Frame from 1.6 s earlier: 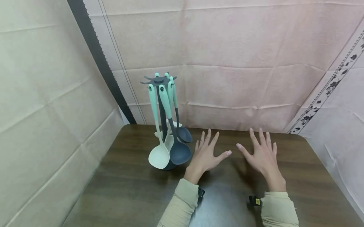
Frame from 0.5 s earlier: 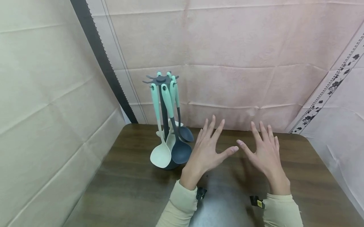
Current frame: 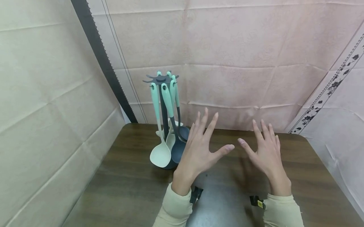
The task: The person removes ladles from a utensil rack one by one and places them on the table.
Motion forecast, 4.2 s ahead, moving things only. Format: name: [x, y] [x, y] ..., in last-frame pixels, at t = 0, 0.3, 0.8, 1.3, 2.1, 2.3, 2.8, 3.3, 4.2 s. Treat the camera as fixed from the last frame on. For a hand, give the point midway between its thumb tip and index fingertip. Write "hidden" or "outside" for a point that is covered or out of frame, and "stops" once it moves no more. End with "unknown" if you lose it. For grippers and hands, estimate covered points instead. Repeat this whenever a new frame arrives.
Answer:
left hand: [223, 131] [220, 130] [209, 126] [172, 104] [162, 80] [165, 79] [167, 75] [168, 78] [168, 79]
right hand: [246, 131] [248, 128] [238, 129] [225, 124] [198, 124] [191, 124] [183, 122] [176, 129] [166, 136]

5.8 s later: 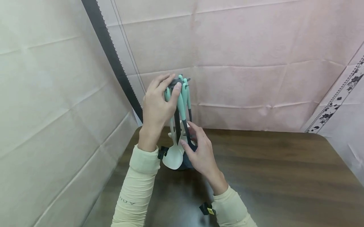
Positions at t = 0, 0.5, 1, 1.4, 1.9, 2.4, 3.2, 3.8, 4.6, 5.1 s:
dark blue ladle with mint handle: [186, 128] [183, 134] [185, 134] [186, 133] [188, 133] [190, 132] [193, 134] [195, 134] [204, 131] [212, 130]
right hand: [182, 132] [181, 135] [183, 134] [184, 134] [185, 133] [187, 134] [189, 136] [192, 136] [201, 131] [209, 127]

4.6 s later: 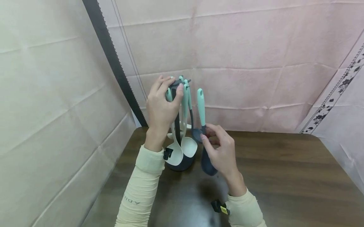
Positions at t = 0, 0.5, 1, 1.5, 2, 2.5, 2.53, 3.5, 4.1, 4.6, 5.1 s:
dark blue ladle with mint handle: [204, 132] [212, 131] [225, 135] [233, 137] [244, 135] [254, 135] [255, 134] [279, 140] [287, 145] [295, 150] [300, 152]
right hand: [201, 131] [210, 128] [220, 131] [230, 134] [241, 129] [250, 129] [251, 128] [274, 132] [284, 138] [292, 141] [297, 144]

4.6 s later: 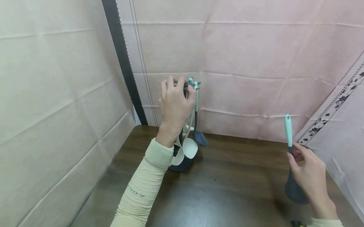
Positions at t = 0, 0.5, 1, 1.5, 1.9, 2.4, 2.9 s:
dark blue ladle with mint handle: [292, 157] [297, 160] [306, 165] [315, 170] [319, 173] [321, 176] [323, 180]
right hand: [290, 149] [294, 152] [303, 157] [313, 162] [316, 165] [318, 167] [321, 173]

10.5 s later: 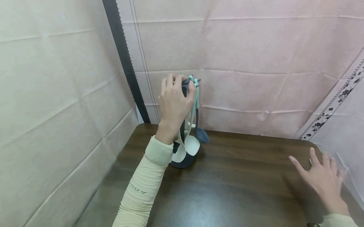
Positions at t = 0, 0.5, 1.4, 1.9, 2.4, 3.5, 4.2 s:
right hand: [303, 153] [299, 148] [284, 136] [267, 127] [251, 126] [216, 120] [202, 110]

